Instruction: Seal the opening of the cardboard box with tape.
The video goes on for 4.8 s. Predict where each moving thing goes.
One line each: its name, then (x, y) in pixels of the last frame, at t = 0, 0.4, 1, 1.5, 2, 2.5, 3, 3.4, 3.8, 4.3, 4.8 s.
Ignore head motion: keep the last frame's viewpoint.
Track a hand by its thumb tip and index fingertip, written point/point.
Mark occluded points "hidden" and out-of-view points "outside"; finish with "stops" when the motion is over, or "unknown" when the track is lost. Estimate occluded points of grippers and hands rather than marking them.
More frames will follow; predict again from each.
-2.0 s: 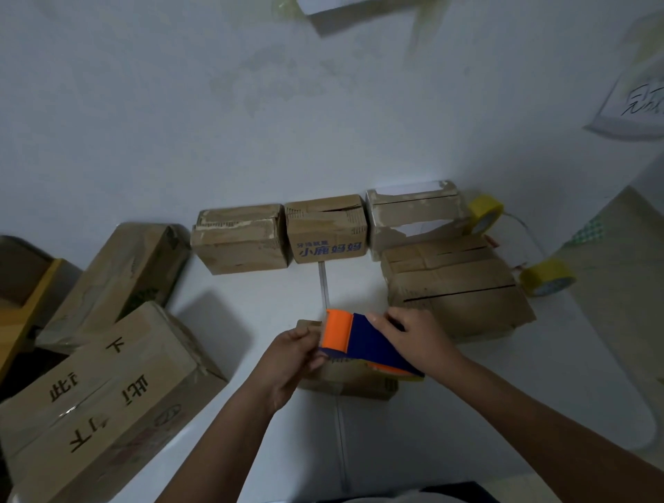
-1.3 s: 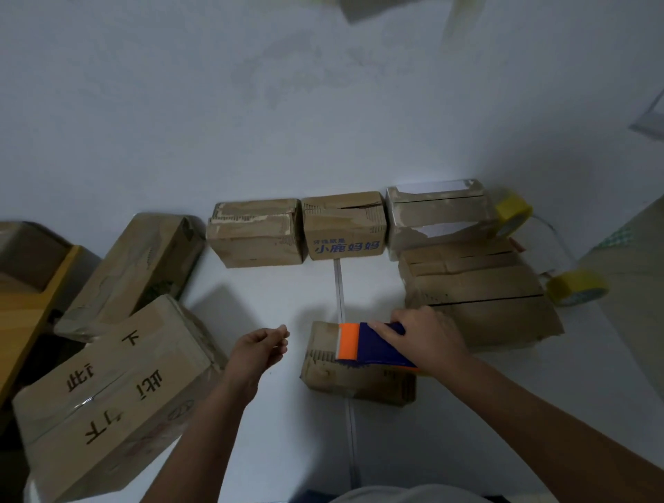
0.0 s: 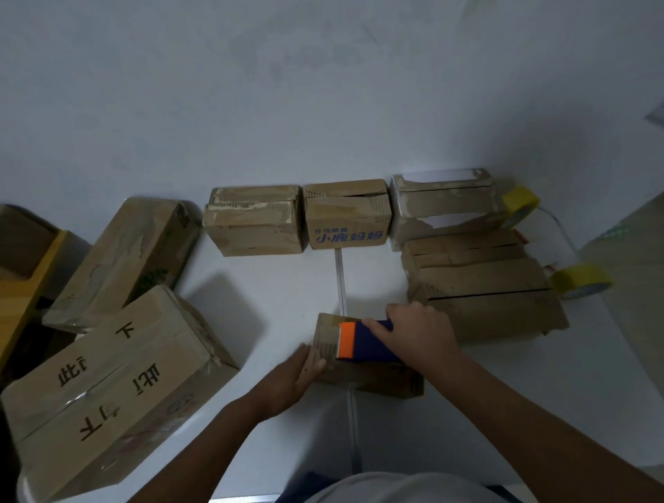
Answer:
orange and blue tape dispenser: (376, 342) (377, 344) (443, 359) (404, 355) (417, 360) (428, 371) (440, 377) (447, 381) (434, 378) (448, 373) (443, 381)
small narrow cardboard box: (365, 366) (368, 365) (368, 354) (341, 345) (338, 343) (331, 340) (334, 340) (337, 341) (337, 342) (336, 328) (329, 322)
left hand: (325, 360)/(325, 339) (346, 381)/(346, 311) (343, 380)/(344, 313) (336, 336)/(324, 295) (343, 327)/(334, 293) (368, 341)/(368, 306) (367, 348)/(366, 307) (374, 340)/(370, 304) (391, 349)/(370, 312) (371, 365)/(376, 324) (345, 383)/(345, 325)
right hand: (363, 314)/(391, 321) (362, 316)/(392, 324) (427, 332)/(466, 354) (395, 329)/(420, 346) (408, 338)/(431, 356) (422, 348)/(447, 369) (436, 355)/(457, 378) (439, 358)/(459, 376) (423, 359)/(427, 355) (443, 376)/(444, 353) (365, 374)/(348, 380)

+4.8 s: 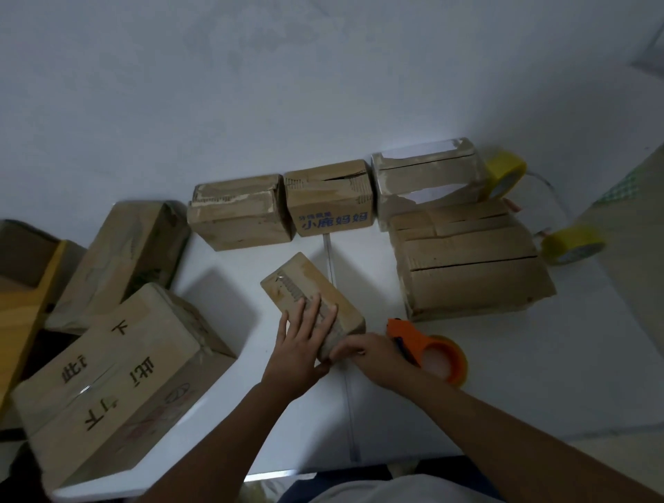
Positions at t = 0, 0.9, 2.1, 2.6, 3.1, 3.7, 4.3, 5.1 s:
orange and blue tape dispenser: (427, 354) (426, 348) (429, 341) (418, 338) (429, 337) (431, 340) (410, 344) (402, 346)
small narrow cardboard box: (312, 305) (334, 306) (341, 294) stops
left hand: (334, 362)/(329, 307) (332, 359)/(340, 319) (372, 320)/(381, 320) (335, 320)/(344, 319) (296, 325)/(302, 324) (298, 326)/(296, 329) (308, 324)/(288, 319) (288, 315)/(297, 322)
right hand: (351, 353)/(334, 359) (413, 358)/(411, 339) (429, 311)/(435, 328) (407, 314)/(431, 328) (418, 318)/(446, 328) (420, 320)/(446, 326) (403, 326)/(430, 335) (399, 330)/(424, 339)

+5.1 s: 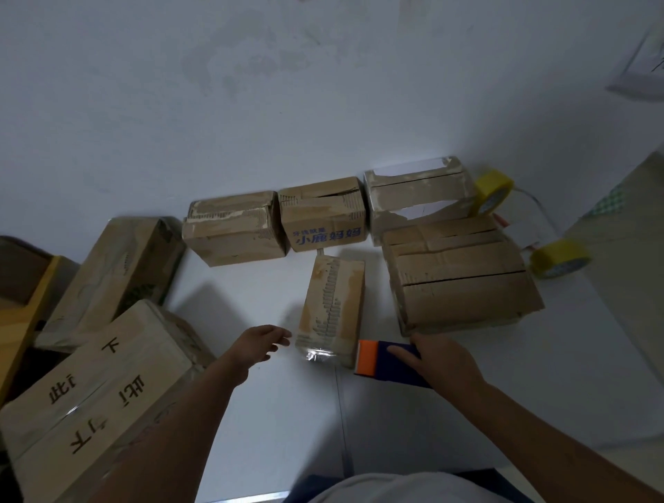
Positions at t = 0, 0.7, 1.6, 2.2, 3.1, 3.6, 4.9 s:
orange and blue tape dispenser: (394, 362) (401, 366) (418, 368) (433, 372) (403, 360) (440, 361) (452, 365)
left hand: (281, 331)/(290, 338) (354, 337)/(361, 305) (357, 337)/(362, 305) (357, 337)/(362, 305) (358, 343)/(359, 337) (359, 347)/(359, 341) (348, 362)/(343, 324)
right hand: (391, 346)/(416, 354) (400, 347)/(424, 362) (424, 355)/(440, 363) (436, 359)/(457, 367) (397, 348)/(418, 352) (442, 355)/(450, 361) (382, 345)/(380, 333)

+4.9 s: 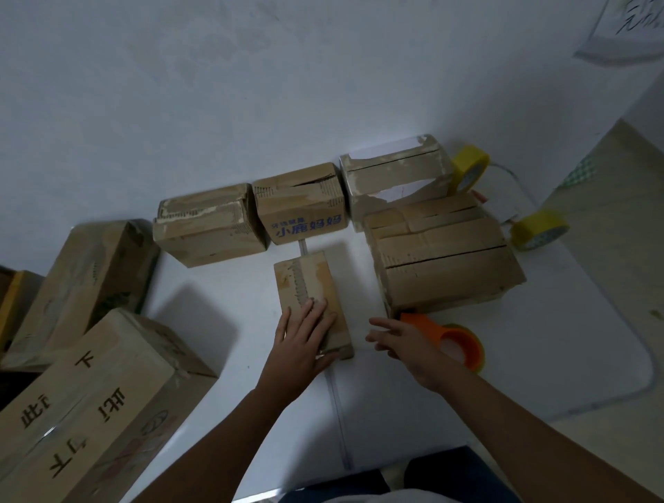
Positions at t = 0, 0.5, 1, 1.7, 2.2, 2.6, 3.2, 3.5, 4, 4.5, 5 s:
left hand: (337, 351)/(329, 313) (344, 354)/(334, 312) (340, 354)/(333, 313) (338, 354)/(333, 311) (337, 362)/(337, 315) (264, 280)/(276, 277) (264, 361)/(276, 364) (267, 360)/(276, 364) (287, 349)/(289, 349) (273, 365)/(287, 352) (291, 363)/(292, 324)
right hand: (370, 331)/(367, 319) (373, 326)/(369, 319) (349, 322)/(347, 307) (356, 333)/(353, 326) (336, 359)/(343, 326) (329, 343)/(333, 321) (303, 363)/(297, 322) (300, 360)/(296, 320) stops

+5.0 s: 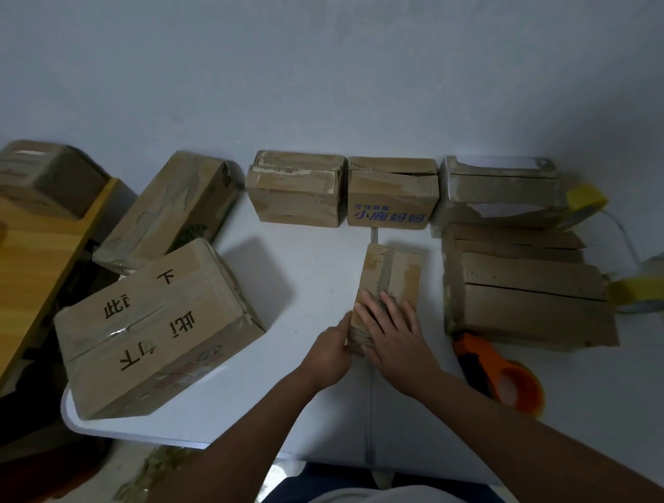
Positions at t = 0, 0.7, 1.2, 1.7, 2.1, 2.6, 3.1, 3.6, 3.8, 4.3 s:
orange and blue tape dispenser: (498, 375) (498, 375) (498, 375) (498, 375) (498, 375) (499, 375) (492, 376) (499, 388) (508, 402) (533, 417)
small narrow cardboard box: (385, 298) (385, 300) (385, 313) (365, 315) (371, 309) (376, 303) (376, 291) stops
wide brown cardboard box with dark flap gap: (530, 298) (530, 298) (530, 298) (530, 298) (530, 298) (530, 298) (497, 315) (507, 320) (519, 322) (524, 301)
left hand: (347, 344)/(357, 307) (348, 358)/(346, 298) (404, 351)/(383, 290) (373, 352)/(370, 314) (390, 360)/(383, 307) (379, 354)/(390, 315) (412, 331)/(421, 315) (451, 328)/(463, 292) (455, 351)/(482, 318) (483, 338)/(488, 304)
right hand: (363, 341)/(364, 307) (359, 341)/(360, 300) (414, 317)/(424, 285) (406, 316)/(409, 299) (412, 357)/(411, 335) (483, 388)/(496, 393) (520, 377)/(507, 379) (526, 387)/(515, 384) (531, 402)/(528, 410) (559, 420)/(552, 423)

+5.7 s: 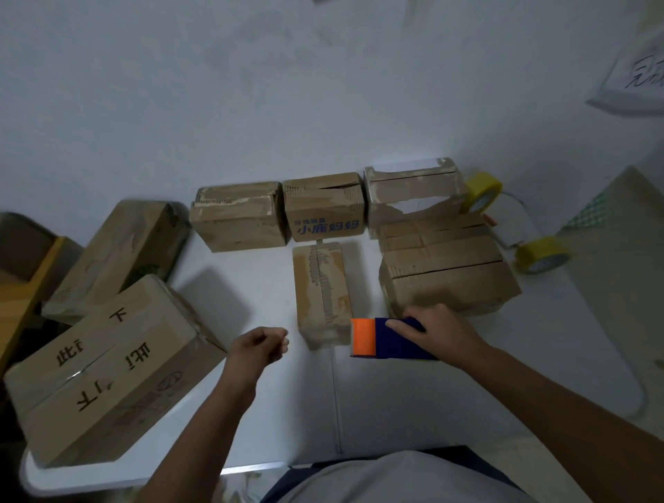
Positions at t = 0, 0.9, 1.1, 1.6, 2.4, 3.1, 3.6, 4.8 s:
orange and blue tape dispenser: (394, 339) (396, 319) (391, 316) (376, 321) (365, 336) (376, 340) (396, 342) (417, 341)
left hand: (280, 334)/(286, 335) (287, 320)/(290, 333) (286, 321)/(288, 330) (294, 317)/(282, 323) (271, 304)/(277, 318) (332, 312)/(336, 283) (329, 319)/(327, 287) (335, 316)/(339, 317)
right hand: (389, 320)/(405, 328) (388, 302)/(411, 305) (383, 301)/(408, 302) (368, 305)/(395, 313) (366, 321)/(388, 328) (376, 330)/(395, 342) (391, 330)/(411, 337) (422, 347)/(431, 348)

